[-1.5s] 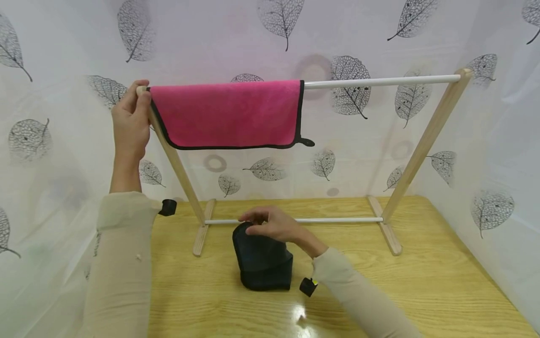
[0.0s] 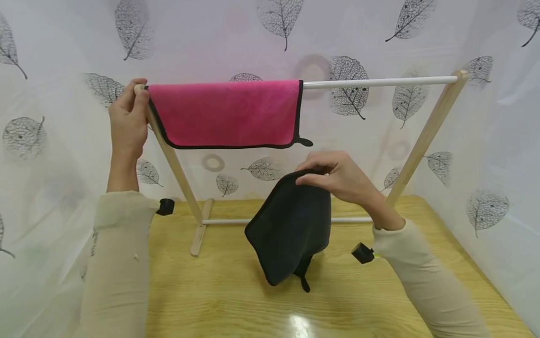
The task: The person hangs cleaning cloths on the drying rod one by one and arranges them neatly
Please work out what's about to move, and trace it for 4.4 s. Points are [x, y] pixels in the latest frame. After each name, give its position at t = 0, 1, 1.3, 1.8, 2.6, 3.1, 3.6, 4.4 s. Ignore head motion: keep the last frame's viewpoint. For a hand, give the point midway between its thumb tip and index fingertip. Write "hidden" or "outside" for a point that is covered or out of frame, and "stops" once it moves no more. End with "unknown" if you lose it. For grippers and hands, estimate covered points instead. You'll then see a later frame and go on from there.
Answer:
dark gray cleaning cloth: [291, 227] [347, 189] [365, 174] [385, 148] [385, 126] [380, 131] stops
left hand: [147, 83] [147, 83] [147, 83] [147, 83] [147, 84] [147, 82] [144, 82] [164, 77]
right hand: [297, 181] [364, 125] [385, 101] [410, 62] [406, 45] [402, 63] [397, 69] [398, 69]

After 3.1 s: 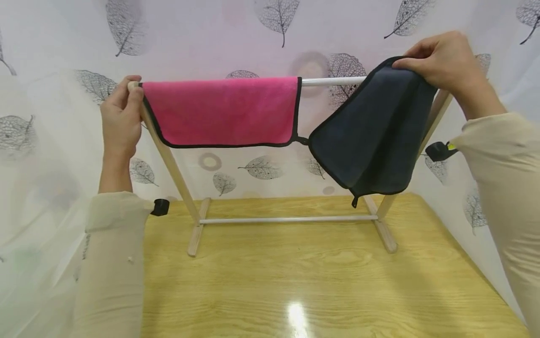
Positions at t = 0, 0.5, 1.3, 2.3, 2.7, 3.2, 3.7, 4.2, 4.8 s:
dark gray cleaning cloth: [378, 130] [375, 131] [376, 132] [375, 131] [375, 131] [375, 131] [373, 135] [352, 135] [339, 109]
left hand: [140, 79] [137, 79] [158, 74] [307, 155] [310, 155] [317, 156] [324, 162] [297, 114] [281, 54]

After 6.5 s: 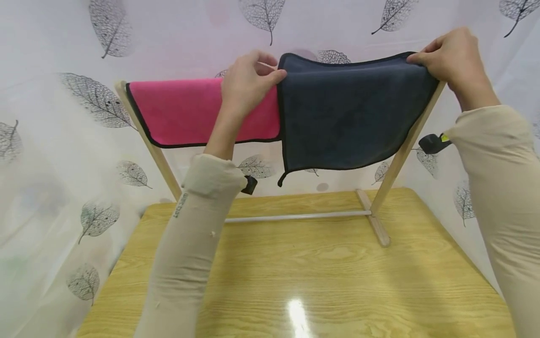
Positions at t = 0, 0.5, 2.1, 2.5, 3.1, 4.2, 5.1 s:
left hand: [279, 67] [283, 72] [296, 59] [292, 64] [294, 75] [292, 71] [292, 67]
right hand: [414, 57] [415, 58] [426, 54] [423, 55] [425, 56] [426, 64] [430, 67]

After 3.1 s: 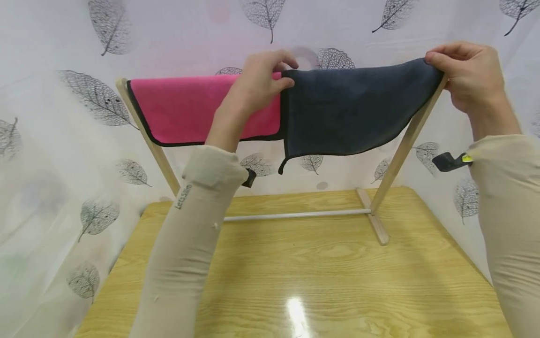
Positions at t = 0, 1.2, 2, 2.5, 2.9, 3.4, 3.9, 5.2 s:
right hand: [426, 54] [426, 63] [430, 65] [429, 72] [420, 83] [417, 84] [413, 91] unknown

